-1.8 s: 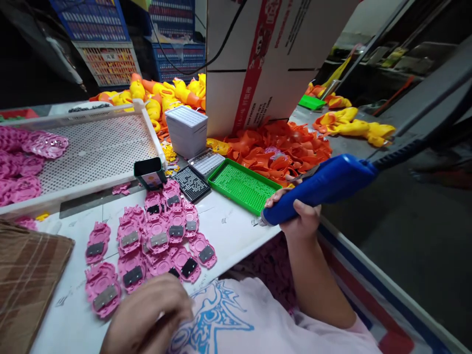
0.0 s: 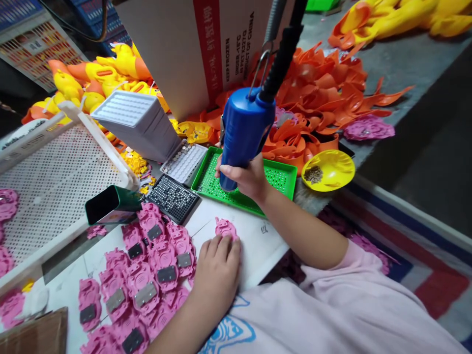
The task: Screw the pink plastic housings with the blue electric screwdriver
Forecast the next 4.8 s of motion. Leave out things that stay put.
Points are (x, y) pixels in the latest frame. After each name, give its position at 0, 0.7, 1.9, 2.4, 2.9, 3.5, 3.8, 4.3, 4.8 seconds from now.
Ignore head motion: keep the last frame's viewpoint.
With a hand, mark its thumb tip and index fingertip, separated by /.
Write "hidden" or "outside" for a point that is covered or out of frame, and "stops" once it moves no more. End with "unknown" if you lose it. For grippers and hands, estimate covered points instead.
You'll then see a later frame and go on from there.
blue electric screwdriver: (242, 136) (271, 145) (242, 197) (237, 210) (252, 161) (236, 137) (234, 138) (262, 130) (235, 144)
right hand: (217, 168)/(230, 166) (237, 196)/(233, 183) (222, 231)/(212, 201) (217, 243)/(206, 209) (232, 206)/(218, 187) (215, 169)/(218, 167) (211, 171)/(217, 170) (226, 174)/(229, 161) (213, 175)/(217, 162)

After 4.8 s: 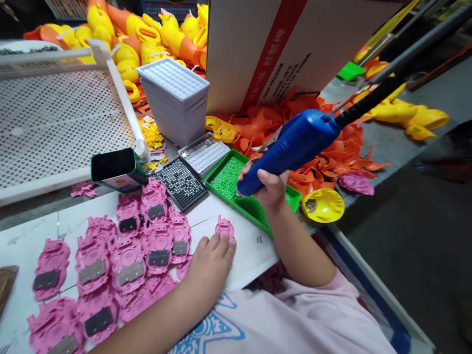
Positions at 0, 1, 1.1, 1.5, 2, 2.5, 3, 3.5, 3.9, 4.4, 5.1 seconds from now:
blue electric screwdriver: (289, 150) (295, 181) (293, 183) (287, 190) (283, 197) (436, 267) (381, 192) (324, 147) (305, 147) (282, 143) (282, 144)
pink plastic housing with dark gray plate: (157, 249) (157, 249) (157, 249) (157, 249) (157, 249) (157, 249) (157, 249) (157, 249) (164, 240) (166, 238) (233, 228)
left hand: (224, 255)/(234, 244) (228, 255)/(235, 242) (229, 254)/(235, 241) (231, 255)/(235, 243) (231, 257)/(234, 247) (239, 312)/(236, 313) (169, 266)/(177, 244) (172, 255)/(179, 243) (170, 252)/(178, 241) (167, 253)/(176, 239) (229, 252)/(238, 243)
right hand: (257, 171)/(257, 161) (260, 208)/(250, 188) (258, 210)/(248, 186) (250, 221)/(241, 197) (250, 226)/(243, 205) (374, 270)/(354, 247) (321, 210)/(321, 196) (286, 166)/(282, 169) (273, 164)/(269, 163) (255, 160)/(255, 160) (253, 162)/(250, 163)

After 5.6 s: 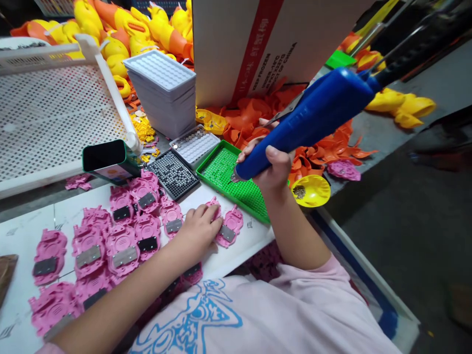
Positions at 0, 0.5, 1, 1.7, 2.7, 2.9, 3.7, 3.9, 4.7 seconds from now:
blue electric screwdriver: (304, 120) (265, 127) (262, 127) (268, 123) (259, 127) (264, 124) (312, 179) (305, 183) (296, 201)
pink plastic housing with light gray plate: (230, 227) (231, 224) (231, 225) (230, 235) stops
left hand: (212, 246)/(219, 221) (225, 241)/(232, 233) (224, 236)/(231, 229) (227, 252)/(230, 243) (225, 259)/(229, 245) (225, 260)/(230, 245) (228, 252)/(232, 243) (230, 252)/(232, 243) (231, 252)/(234, 240)
right hand: (265, 147)/(255, 151) (239, 145)/(238, 148) (237, 145)/(236, 149) (244, 142)/(241, 146) (236, 145)/(236, 149) (238, 143)/(237, 148) (272, 206)/(265, 183) (272, 210)/(263, 188) (257, 228)/(247, 197)

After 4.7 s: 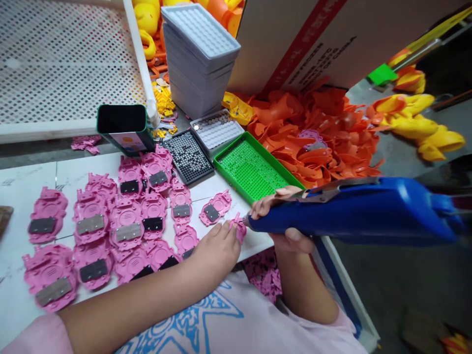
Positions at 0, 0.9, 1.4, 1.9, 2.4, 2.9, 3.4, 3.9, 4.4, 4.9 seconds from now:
blue electric screwdriver: (354, 211) (308, 114) (305, 117) (371, 110) (313, 116) (301, 116) (312, 115) (306, 118) (309, 117) (321, 114)
right hand: (291, 231)/(283, 196) (272, 129)/(269, 136) (269, 135)/(266, 137) (321, 133)/(310, 122) (280, 129)/(272, 134) (270, 130)/(266, 133) (281, 127)/(276, 129) (276, 131)/(270, 131) (279, 129)/(273, 131) (290, 128)/(278, 133)

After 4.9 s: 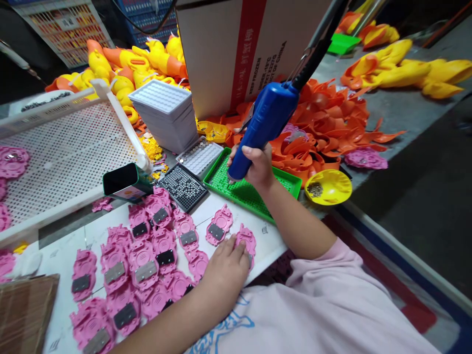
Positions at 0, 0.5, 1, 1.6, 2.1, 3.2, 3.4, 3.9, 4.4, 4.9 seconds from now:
blue electric screwdriver: (263, 128) (333, 160) (316, 185) (311, 186) (319, 215) (257, 129) (257, 129) (257, 132) (272, 124) (242, 154)
left hand: (243, 262)/(246, 252) (241, 263)/(248, 254) (241, 263)/(247, 254) (243, 263)/(248, 254) (247, 265)/(249, 255) (218, 245)/(216, 224) (218, 243)/(218, 225) (217, 237)/(219, 225) stops
right hand: (242, 147)/(240, 150) (304, 192)/(276, 170) (288, 215)/(268, 186) (286, 218)/(265, 191) (273, 248)/(260, 217) (236, 144)/(237, 148) (235, 146)/(236, 150) (234, 151)/(236, 152) (249, 149)/(246, 141) (234, 187)/(221, 185)

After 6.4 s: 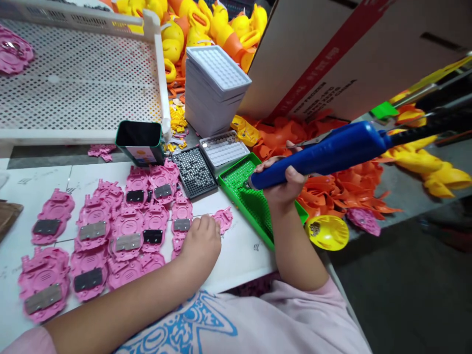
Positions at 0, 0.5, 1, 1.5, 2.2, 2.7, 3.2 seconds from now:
blue electric screwdriver: (321, 155) (317, 152) (341, 160) (317, 152) (357, 168) (326, 184) (318, 201)
right hand: (288, 168)/(286, 156) (281, 167)/(279, 153) (304, 170)/(299, 151) (281, 167)/(280, 156) (321, 181)/(303, 168) (290, 204)/(277, 182) (274, 224)/(263, 194)

